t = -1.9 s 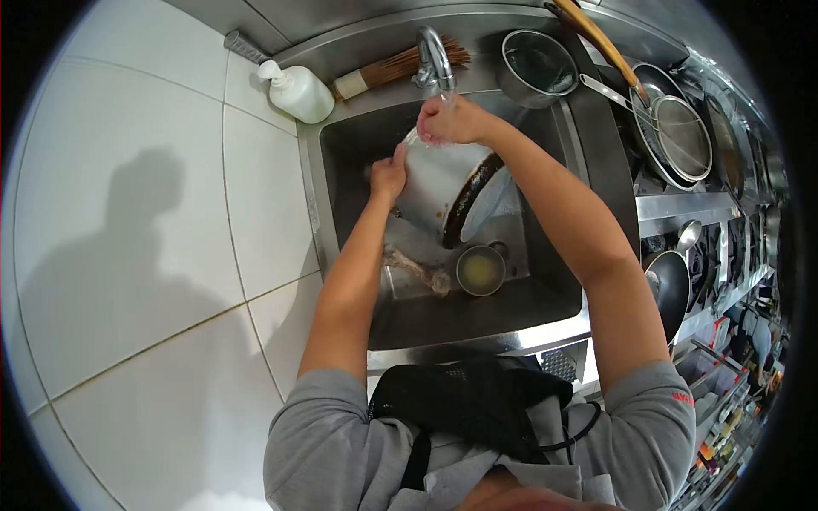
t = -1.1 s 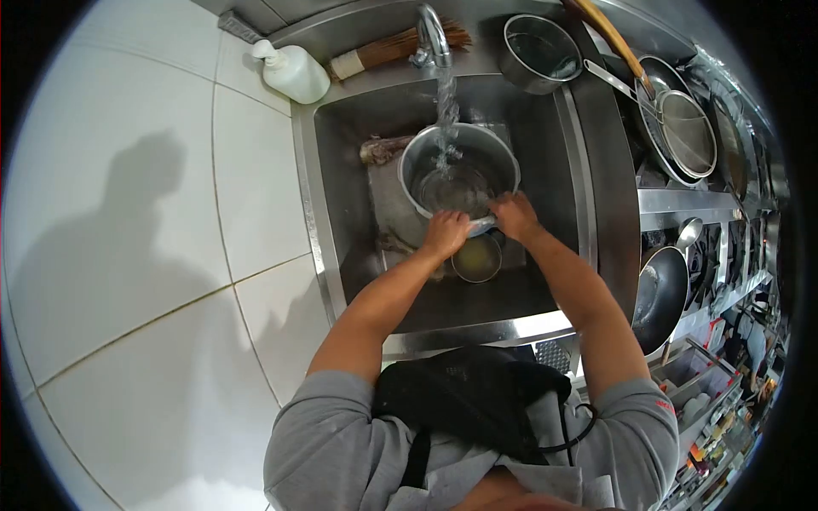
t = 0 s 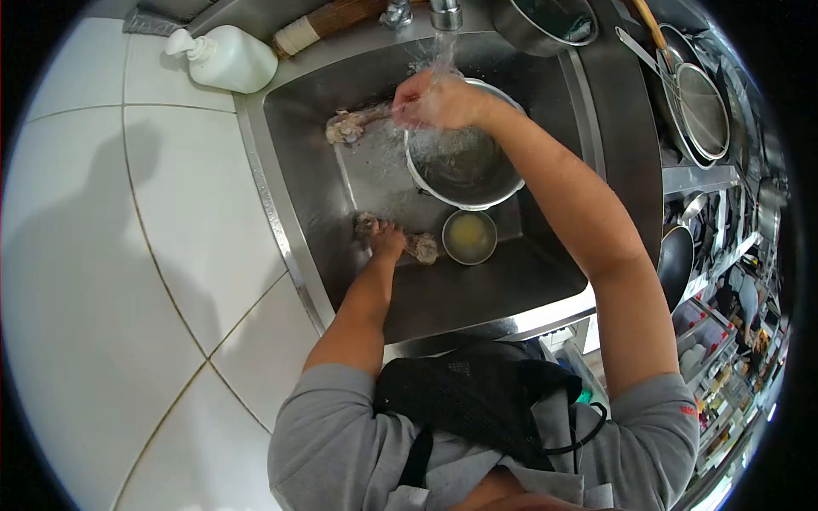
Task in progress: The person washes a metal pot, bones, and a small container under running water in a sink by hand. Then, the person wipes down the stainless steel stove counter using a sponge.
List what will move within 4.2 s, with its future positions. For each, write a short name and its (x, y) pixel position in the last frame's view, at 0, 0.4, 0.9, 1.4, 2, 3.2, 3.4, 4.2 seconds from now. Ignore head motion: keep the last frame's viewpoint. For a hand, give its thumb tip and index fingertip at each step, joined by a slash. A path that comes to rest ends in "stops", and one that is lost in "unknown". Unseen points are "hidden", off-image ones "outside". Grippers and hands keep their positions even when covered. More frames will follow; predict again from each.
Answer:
large metal pot: (465, 144) (465, 144) (480, 186) (479, 198) stops
large meaty bone: (399, 240) (413, 247) (410, 229) (438, 156) (449, 142) (470, 146) (473, 144) (392, 150)
left hand: (397, 240)/(397, 225) (400, 256)/(393, 254) (409, 210)/(402, 214) (435, 108)/(447, 114) (434, 87)/(453, 90) (427, 95)/(436, 97) (430, 87)/(441, 89) (393, 86)/(411, 83)
right hand: (404, 108)/(402, 109) (489, 165)/(491, 165) (506, 243)/(501, 235) (488, 148)/(470, 145) (447, 159)/(447, 157) (460, 179)/(479, 159) (461, 181)/(482, 160) (430, 96)/(434, 83)

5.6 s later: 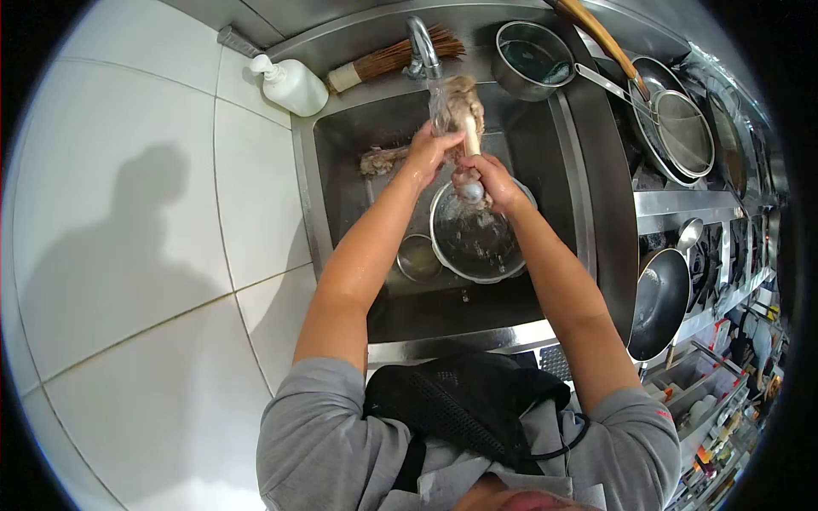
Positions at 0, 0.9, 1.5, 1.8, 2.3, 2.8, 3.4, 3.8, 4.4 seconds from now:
large meaty bone: (469, 138) (382, 136) (409, 135) (428, 127) (444, 145) (463, 165) (451, 158) (450, 155) (443, 157)
left hand: (466, 131)/(462, 113) (391, 122)/(381, 119) (423, 129)/(412, 116) (448, 124)/(448, 113) (429, 101)/(446, 112) (448, 124)/(464, 126) (433, 130)/(434, 131) (443, 127)/(460, 128) (438, 133)/(446, 123)
right hand: (464, 156)/(455, 158) (437, 125)/(430, 113) (452, 148)/(449, 130) (498, 130)/(471, 132) (465, 187)/(480, 171) (462, 196)/(458, 194) (456, 203)/(461, 210) (445, 196)/(455, 197) (437, 185)/(441, 192)

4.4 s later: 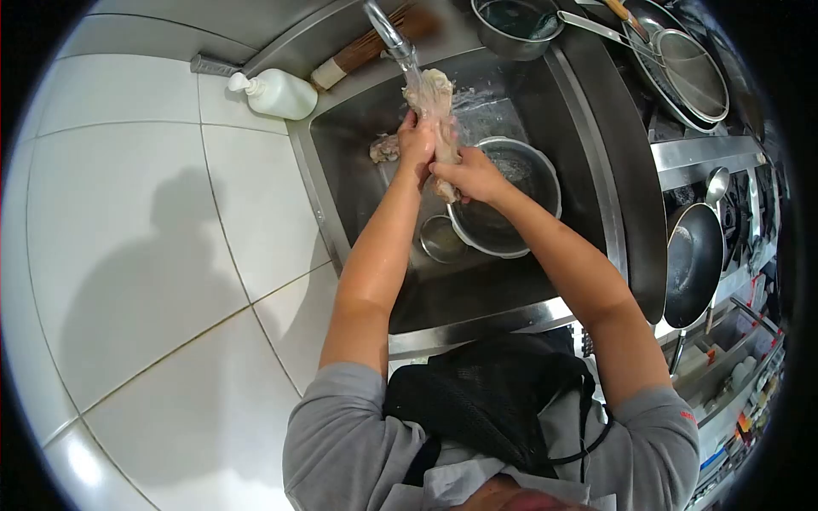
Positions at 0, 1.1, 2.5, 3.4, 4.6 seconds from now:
large meaty bone: (441, 135) (476, 156) (446, 140) (453, 126) (463, 136)
left hand: (431, 111)/(438, 100) (458, 110)/(464, 89) (414, 95)/(442, 95) (420, 98)/(446, 94) (382, 254)/(370, 244)
right hand: (437, 165)/(445, 171) (486, 209)/(499, 187) (451, 178)/(458, 152) (446, 157)/(455, 143) (455, 159)/(459, 153)

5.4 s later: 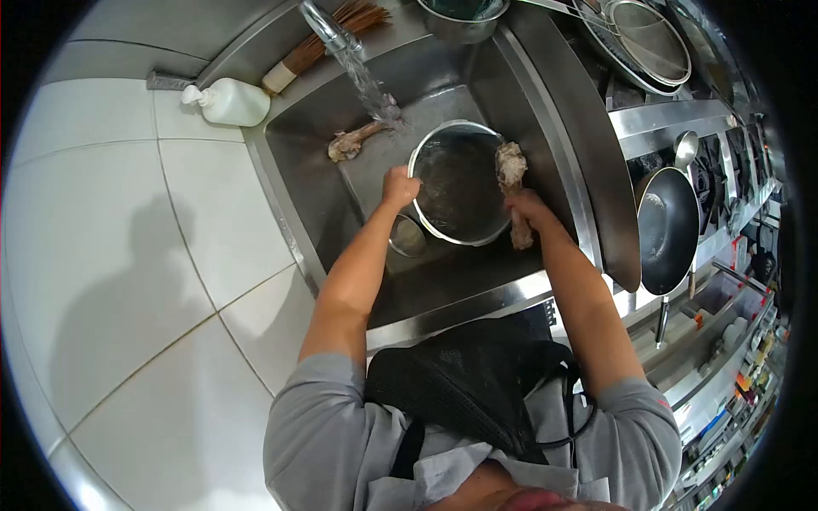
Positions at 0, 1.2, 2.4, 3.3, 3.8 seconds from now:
large metal pot: (461, 183) (411, 187) (461, 176) stops
large meaty bone: (515, 194) hidden (476, 170) (436, 185) (436, 185)
left hand: (414, 175)/(415, 173) (459, 290)/(458, 297) (399, 205)/(391, 204) (324, 257)/(314, 251) (319, 257)/(311, 252)
right hand: (504, 202)/(507, 199) (437, 164)/(428, 149) (476, 182)/(480, 179) (366, 131)/(362, 125) (368, 131)/(360, 121)

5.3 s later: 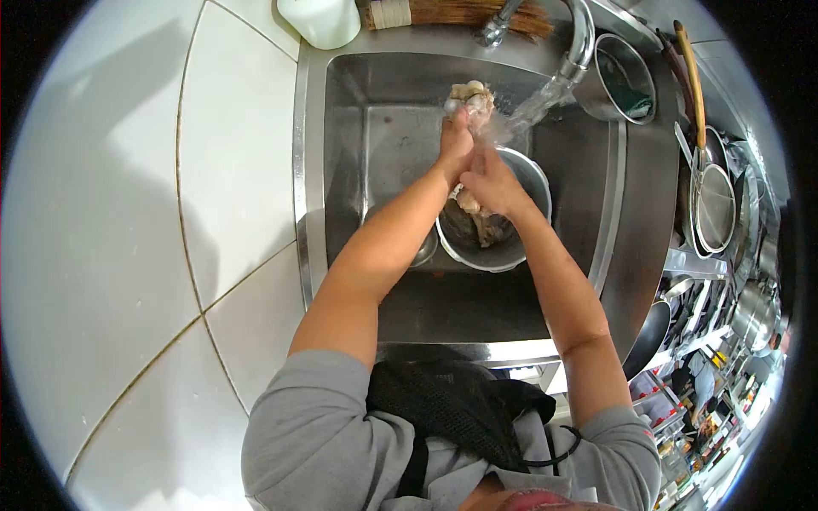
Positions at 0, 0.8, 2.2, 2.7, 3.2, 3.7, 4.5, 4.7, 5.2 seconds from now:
large meaty bone: (472, 143) (481, 143) (508, 186) (499, 185) (496, 163) (486, 148) (469, 120) (468, 124) (485, 151)
left hand: (455, 102)/(467, 110) (466, 94)/(471, 102) (500, 98)/(503, 110) (520, 131)/(511, 119) (501, 132)/(504, 135) (483, 131)/(494, 128) (471, 94)/(489, 102) (481, 95)/(500, 103) (493, 133)/(508, 139)
right hand: (464, 173)/(476, 143) (473, 176)/(486, 142) (520, 196)/(496, 194) (504, 214)/(508, 203) (503, 177)/(502, 174) (505, 188)/(497, 161) (485, 132)/(489, 107) (484, 120)/(491, 108) (484, 212)/(486, 205)

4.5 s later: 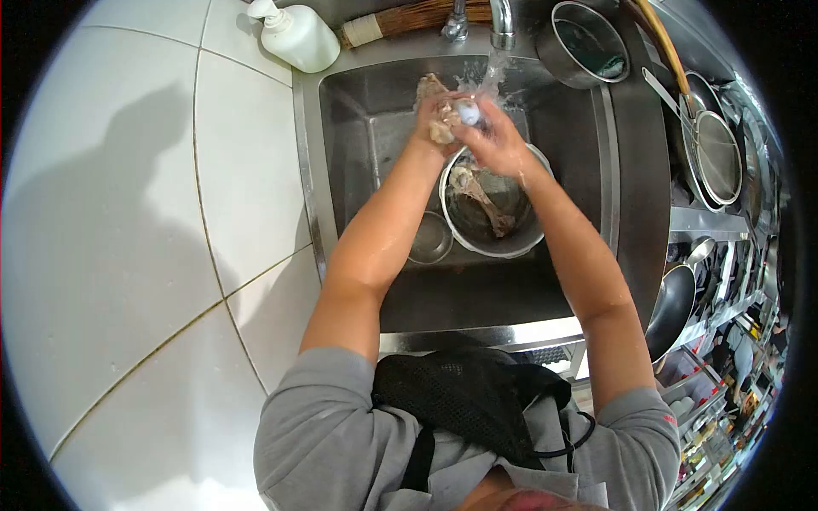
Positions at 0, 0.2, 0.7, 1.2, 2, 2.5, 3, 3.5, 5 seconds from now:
large metal pot: (497, 199) (497, 199) (497, 199) (497, 199) (480, 179) (461, 154) stops
large meaty bone: (447, 112) (447, 116) (470, 139) (509, 159) (476, 172) stops
left hand: (446, 89)/(463, 92) (454, 87)/(473, 91) (472, 120)/(490, 123) (482, 100)/(493, 100) (432, 182)/(424, 187) (394, 186)/(391, 184) (419, 308)/(412, 300) (400, 382)/(391, 373) (551, 393)/(547, 387)
right hand: (456, 119)/(458, 96) (455, 109)/(461, 97) (476, 195)/(481, 189) (498, 221)/(509, 194) (513, 216)/(516, 214) (556, 335)/(564, 322) (534, 402)/(534, 400) (548, 403)/(547, 400) (495, 437)/(493, 434)

